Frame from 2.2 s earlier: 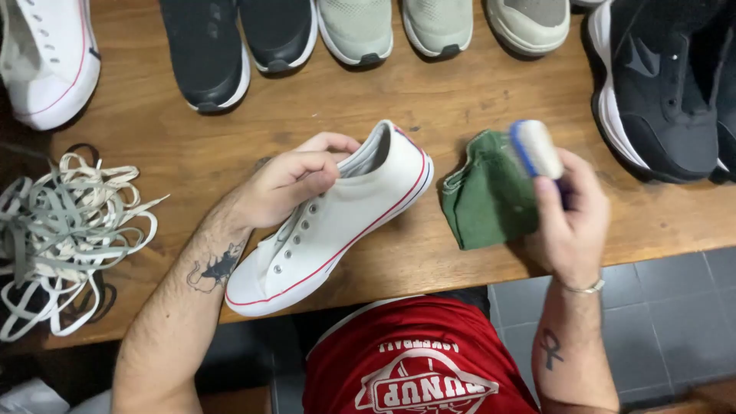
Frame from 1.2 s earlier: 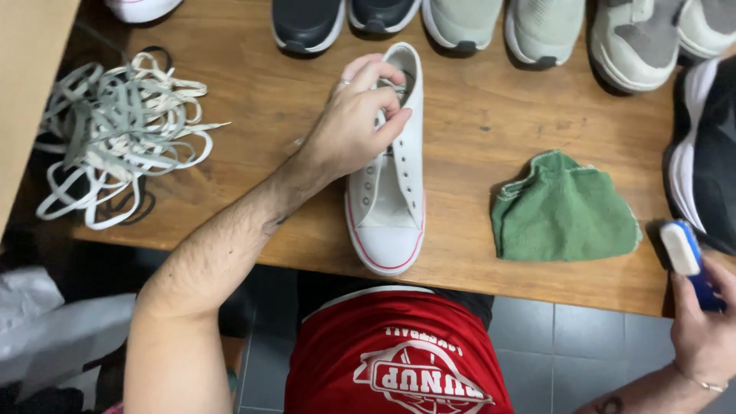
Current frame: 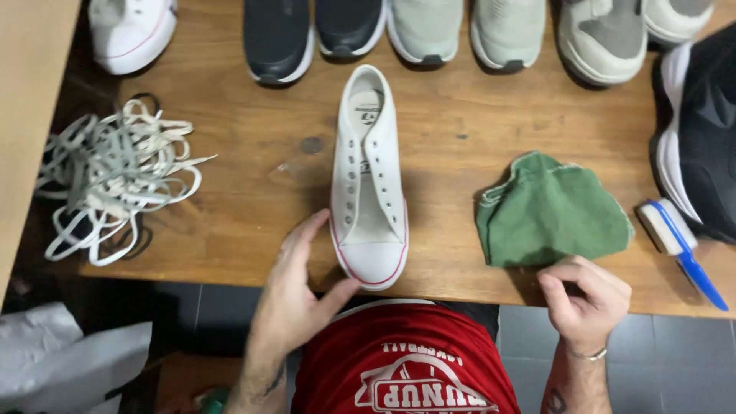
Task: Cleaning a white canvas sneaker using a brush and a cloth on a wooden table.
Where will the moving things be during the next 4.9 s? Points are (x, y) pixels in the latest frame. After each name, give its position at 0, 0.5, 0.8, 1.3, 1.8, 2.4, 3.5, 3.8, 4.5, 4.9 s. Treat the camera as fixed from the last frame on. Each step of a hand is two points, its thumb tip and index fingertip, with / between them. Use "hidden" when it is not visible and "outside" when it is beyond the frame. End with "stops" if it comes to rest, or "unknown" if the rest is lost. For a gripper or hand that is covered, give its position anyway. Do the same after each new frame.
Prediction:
white canvas sneaker with red stripe: (368, 178) (365, 190) (375, 181) (268, 172) (199, 9) outside (222, 3) stops
white canvas sneaker with red stripe: (130, 30) (130, 30) (130, 30) (130, 30) (130, 30) (130, 30) outside outside (337, 53) (466, 129)
left hand: (358, 279)/(325, 215) (355, 286)/(328, 226) (363, 263)/(311, 203) (243, 287)/(201, 230) (218, 77)/(145, 35) (215, 51)/(175, 15) (174, 58)/(133, 43) (182, 57)/(141, 62) (298, 181)/(252, 113) (382, 207)/(373, 137)
right hand: (544, 270)/(545, 283) (533, 265)/(536, 285) (536, 263)/(538, 278) (533, 263)/(534, 277) (530, 262)/(529, 270) (527, 263)/(528, 275) (525, 262)/(527, 271) (524, 260)/(527, 269) (521, 266)/(524, 273) (516, 263)/(521, 271)

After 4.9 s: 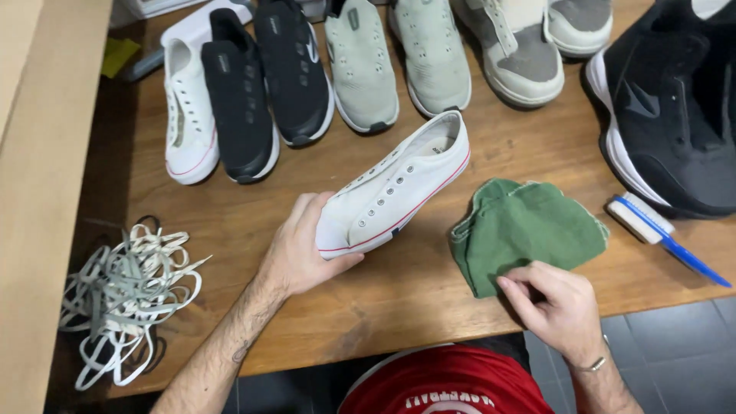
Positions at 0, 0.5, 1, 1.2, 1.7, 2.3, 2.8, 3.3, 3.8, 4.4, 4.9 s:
white canvas sneaker with red stripe: (394, 186) (395, 193) (384, 194) (382, 197) (370, 199) (418, 192) (383, 206) (372, 219) (364, 249) (382, 256) (378, 256)
blue and white scrub brush: (660, 233) (660, 233) (660, 233) (660, 233) (660, 233) (660, 233) (660, 233) (660, 233) (628, 227) (498, 240) (440, 271)
green cloth: (524, 235) (524, 235) (524, 235) (524, 235) (524, 235) (524, 235) (523, 223) (520, 154) stops
left hand: (360, 259)/(337, 197) (360, 257)/(342, 190) (356, 257)/(337, 191) (357, 257)/(338, 194) (357, 258)/(335, 194) (390, 241)/(378, 196) (385, 223)/(370, 223) (356, 219)/(345, 236) (359, 235)/(338, 254) (374, 248)/(349, 261) (375, 244)/(349, 261)
right hand: (501, 282)/(508, 288) (506, 272)/(508, 266) (446, 253)/(439, 250) (411, 230)/(411, 222) (405, 250)/(406, 251) (540, 314)/(534, 286) (503, 275)/(493, 250) (521, 220)/(514, 189) (628, 247)/(633, 222) (501, 247)/(500, 227) (438, 277)/(431, 250)

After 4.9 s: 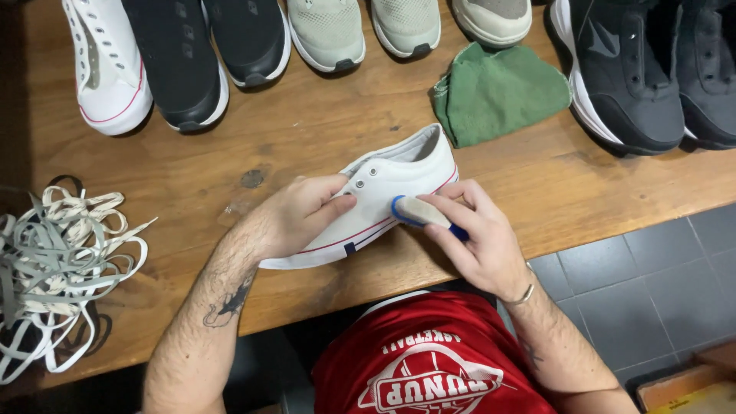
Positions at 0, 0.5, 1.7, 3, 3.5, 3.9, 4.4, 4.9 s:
blue and white scrub brush: (428, 216) (460, 190) (403, 236) (410, 230) (419, 208) (485, 156) (474, 149) (449, 161)
right hand: (422, 224)/(415, 196) (460, 196)/(461, 169) (395, 242)/(388, 217) (403, 235)/(393, 211) (414, 215)/(409, 189) (482, 161)/(486, 139) (474, 156)/(477, 134) (451, 170)/(451, 145)

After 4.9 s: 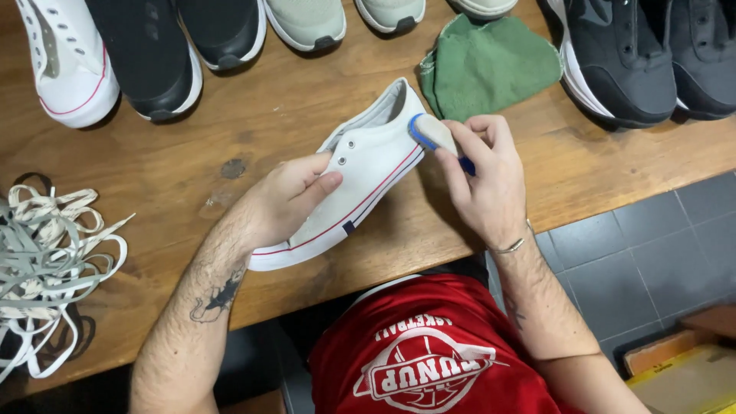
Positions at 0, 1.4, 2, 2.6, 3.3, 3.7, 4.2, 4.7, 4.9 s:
white canvas sneaker with red stripe: (345, 182) (328, 203) (326, 203) (327, 201) (329, 201) (330, 201) (318, 198) stops
blue and white scrub brush: (439, 140) (480, 194) (408, 228) (462, 181) (466, 196) (435, 230) (428, 200) (425, 199) (425, 193)
left hand: (335, 174)/(320, 198) (381, 200)/(384, 200) (377, 200)/(375, 202) (375, 195)/(373, 200) (374, 193)/(368, 203) (376, 194)/(370, 203) (365, 186)/(360, 192) stops
right hand: (442, 150)/(441, 123) (464, 200)/(472, 177) (402, 239)/(398, 215) (452, 185)/(465, 162) (472, 186)/(486, 147) (435, 226)/(445, 186) (433, 190)/(437, 157) (426, 193)/(439, 159) (428, 182)/(442, 159)

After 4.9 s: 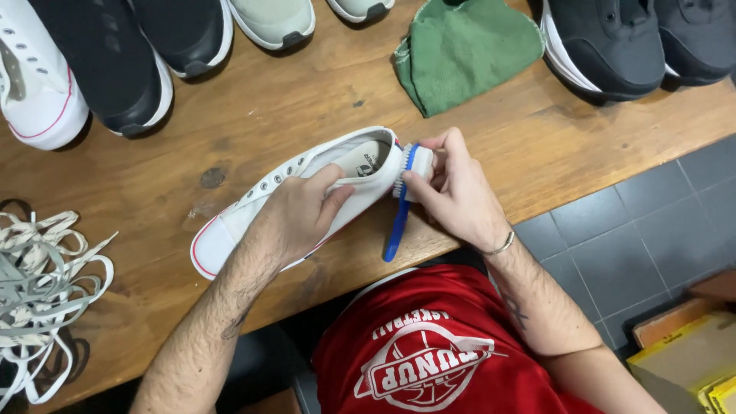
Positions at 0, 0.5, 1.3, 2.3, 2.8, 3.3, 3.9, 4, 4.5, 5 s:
white canvas sneaker with red stripe: (299, 201) (296, 198) (298, 202) (324, 194) (315, 193) (318, 193) (315, 201) (317, 200) (331, 207) (342, 210)
blue and white scrub brush: (408, 187) (398, 178) (397, 210) (360, 201) (397, 138) (363, 142) (347, 177) (334, 216) (341, 246) (375, 234)
left hand: (347, 184)/(341, 195) (346, 186)/(344, 193) (349, 193)/(341, 190) (314, 164)/(321, 190) (306, 158)/(320, 174) (309, 157)/(320, 174) (304, 148)/(319, 181) (303, 146)/(315, 181) (331, 177)/(320, 202) (347, 205)/(343, 208)
right hand: (409, 175)/(423, 151) (396, 174)/(411, 138) (399, 201)/(412, 171) (366, 212)/(355, 170) (401, 144)/(397, 111) (364, 149)/(364, 122) (350, 183)/(345, 160) (338, 225)/(327, 201) (345, 256)/(335, 232) (377, 243)/(370, 217)

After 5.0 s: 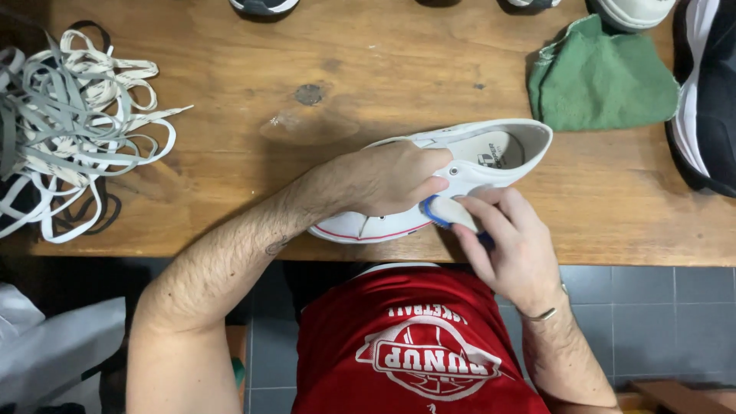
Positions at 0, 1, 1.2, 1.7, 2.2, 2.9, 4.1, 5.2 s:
white canvas sneaker with red stripe: (430, 181) (430, 183) (432, 184) (429, 186) (431, 183) (430, 183) (432, 181) (423, 163)
blue and white scrub brush: (455, 217) (393, 239) (416, 244) (386, 238) (426, 236) (423, 248) (426, 230) (588, 195)
left hand: (440, 178)/(430, 180) (438, 181)/(437, 178) (435, 180)/(434, 179) (438, 180)/(433, 178) (438, 179)/(430, 181) (441, 177)/(431, 182) (464, 175)/(426, 186) (454, 154)/(434, 174)
right hand: (454, 226)/(457, 199) (393, 251)/(394, 227) (413, 253)/(412, 230) (390, 251)/(389, 226) (425, 250)/(425, 223) (420, 255)/(418, 231) (426, 241)/(428, 215) (619, 201)/(606, 174)

